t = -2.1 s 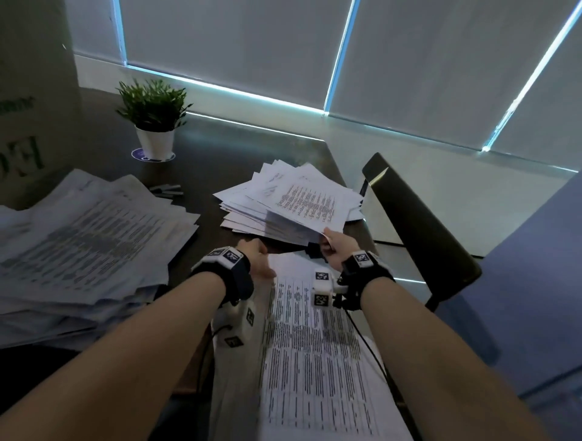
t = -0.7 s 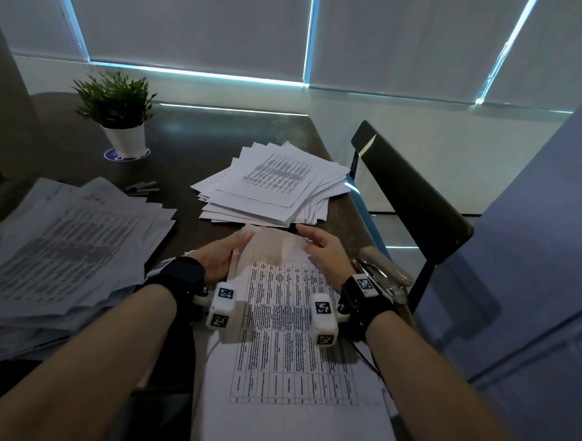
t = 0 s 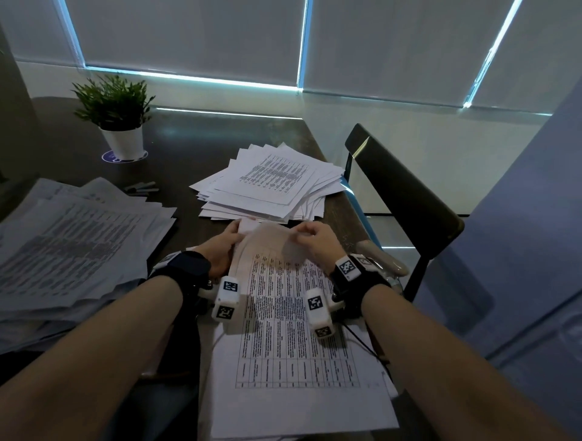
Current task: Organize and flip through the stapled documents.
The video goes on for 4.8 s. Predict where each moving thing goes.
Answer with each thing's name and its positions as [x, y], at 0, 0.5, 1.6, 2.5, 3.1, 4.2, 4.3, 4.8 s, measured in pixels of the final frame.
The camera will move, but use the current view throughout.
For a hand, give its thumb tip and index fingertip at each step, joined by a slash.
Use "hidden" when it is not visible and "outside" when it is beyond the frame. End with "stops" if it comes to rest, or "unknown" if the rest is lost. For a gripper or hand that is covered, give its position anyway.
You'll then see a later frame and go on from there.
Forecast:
grey metal stapler: [382, 259] hidden hidden hidden hidden [369, 267] [371, 266] [334, 261]
thin set of printed sheets: [291, 318] [302, 303] [311, 287] [255, 152] [275, 178] stops
left hand: [250, 231]/[257, 224] [246, 237]/[251, 230] [250, 199]/[251, 194] [198, 127]/[207, 144] [205, 266]/[200, 255] [252, 235]/[257, 224] [252, 234]/[259, 225] [271, 216]/[278, 211]
right hand: [295, 235]/[291, 233] [306, 230]/[309, 225] [303, 210]/[301, 191] [300, 188]/[299, 192] [283, 217]/[287, 218] [380, 266]/[360, 257] [380, 263]/[361, 254] [331, 255]/[319, 253]

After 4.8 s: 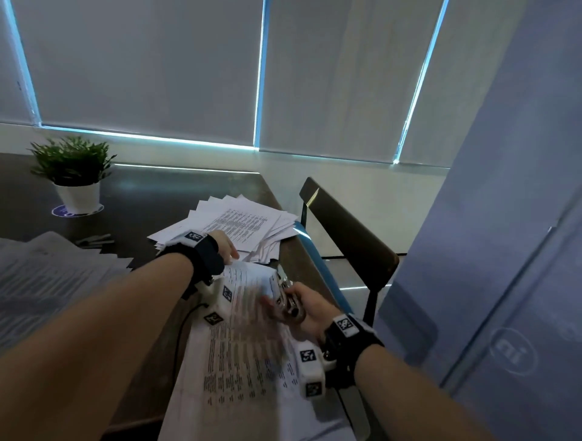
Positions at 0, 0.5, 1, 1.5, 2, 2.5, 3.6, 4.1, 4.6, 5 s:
grey metal stapler: [286, 296] [289, 271] [228, 295] [220, 293] [216, 293] [234, 294] [305, 299] [307, 291] stops
stack of printed table sheets: [247, 350] [248, 341] [250, 361] [251, 362] [247, 365] [253, 359] [242, 351] [244, 304] [245, 252] [279, 173]
left hand: [227, 259]/[234, 254] [200, 284]/[206, 274] [226, 321]/[194, 277] [226, 323]/[198, 278] [231, 326]/[201, 280] [223, 324]/[202, 275] [200, 317]/[170, 314] unknown
right hand: [284, 291]/[273, 291] [286, 264]/[282, 264] [229, 292]/[217, 279] [223, 290]/[214, 272] [222, 291]/[216, 293] [233, 286]/[219, 283] [294, 274]/[304, 272] unknown

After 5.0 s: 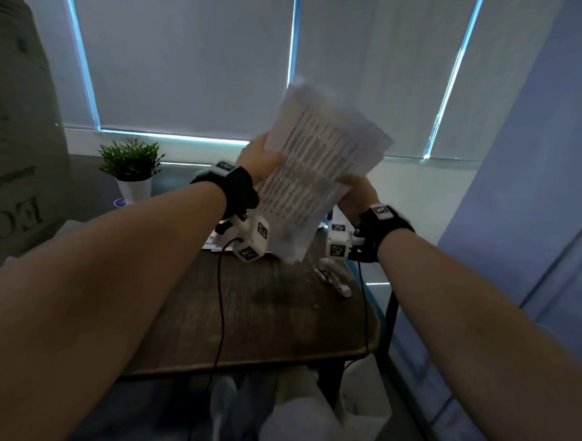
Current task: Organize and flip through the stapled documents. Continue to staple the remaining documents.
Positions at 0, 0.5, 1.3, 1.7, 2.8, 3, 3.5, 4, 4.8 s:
grey metal stapler: [334, 275] [334, 275] [334, 275] [324, 269] [253, 271] [251, 270] [246, 266] stops
stack of printed table sheets: [309, 168] [306, 154] [252, 212] [248, 213] stops
left hand: [287, 154]/[284, 148] [285, 157]/[269, 159] [229, 212]/[227, 210] [265, 217]/[270, 211] [253, 233]/[251, 241] [287, 224]/[286, 236] [306, 256]/[296, 255] [328, 259]/[308, 254] [325, 244]/[313, 239]
right hand: [333, 181]/[330, 176] [316, 187]/[318, 189] [288, 212]/[288, 217] [326, 272]/[339, 262] [263, 256]/[270, 260] [271, 266]/[273, 254] [325, 254]/[325, 248] [363, 252]/[348, 265] [354, 254]/[343, 261]

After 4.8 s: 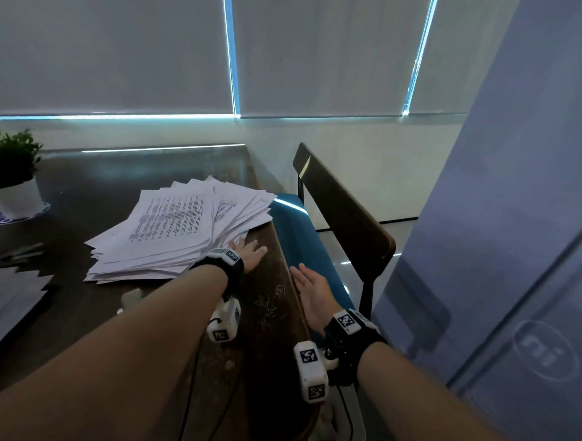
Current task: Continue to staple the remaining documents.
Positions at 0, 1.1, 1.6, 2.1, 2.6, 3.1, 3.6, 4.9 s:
grey metal stapler: [132, 299] [132, 299] [132, 299] [132, 299] [132, 299] [132, 299] [132, 299] [117, 322]
left hand: [265, 249]/[253, 241] [261, 283]/[236, 274] [313, 289]/[282, 284] [288, 288]/[266, 271] [312, 313]/[290, 282] [317, 311]/[281, 274] [310, 321]/[279, 270] [114, 291]/[107, 312]
right hand: [298, 264]/[289, 271] [310, 283]/[293, 282] [312, 286]/[297, 287] [313, 294]/[295, 289] [312, 294]/[295, 289] [325, 310]/[315, 304] [348, 339]/[348, 339] [104, 311]/[110, 319]

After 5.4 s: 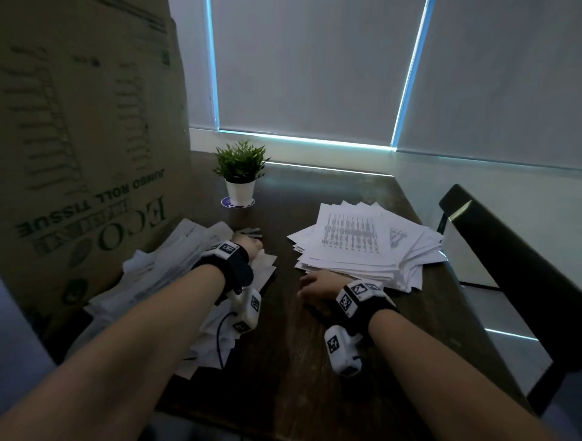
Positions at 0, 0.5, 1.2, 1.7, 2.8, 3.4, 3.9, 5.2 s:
stack of printed table sheets: [350, 234] [350, 234] [351, 236] [363, 253] [402, 236] [397, 239] [412, 208] [411, 285]
left hand: [256, 241]/[253, 251] [250, 241]/[240, 239] [338, 254]/[316, 243] [341, 273]/[328, 273] [375, 199]/[361, 190] [370, 227]/[365, 223] [368, 215]/[363, 207] [338, 246]/[348, 221]
right hand: [298, 295]/[299, 282] [303, 283]/[302, 272] [383, 257]/[392, 262] [403, 280]/[401, 277] [442, 249]/[441, 233] [428, 270]/[427, 261] [473, 258]/[467, 250] [545, 260]/[530, 246]

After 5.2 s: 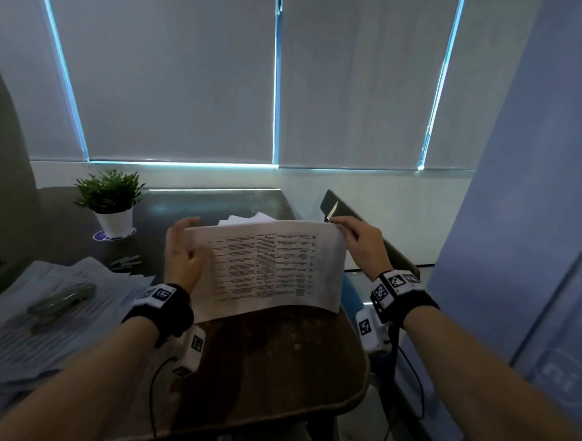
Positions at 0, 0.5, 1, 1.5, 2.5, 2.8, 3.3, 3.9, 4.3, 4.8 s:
stack of printed table sheets: [266, 268] [263, 241] [264, 241] [260, 293] [254, 330] stops
loose bundle of printed papers: [247, 219] [247, 219] [247, 219] [247, 219] [247, 219] [253, 226] [249, 232] [246, 226] [248, 204] [251, 200]
left hand: [196, 248]/[201, 225] [187, 229]/[192, 230] [195, 252]/[200, 242] [197, 303]/[198, 303] [243, 232]/[232, 235] [225, 233]/[217, 240] [221, 244]/[205, 250] [215, 252]/[216, 252] [216, 208]/[204, 209] [223, 193]/[210, 194]
right hand: [339, 228]/[332, 220] [320, 226]/[319, 227] [315, 259]/[313, 252] [312, 295]/[320, 296] [272, 234]/[274, 238] [274, 236]/[280, 237] [277, 237]/[287, 242] [259, 251]/[258, 252] [260, 216]/[270, 218] [269, 206]/[275, 201]

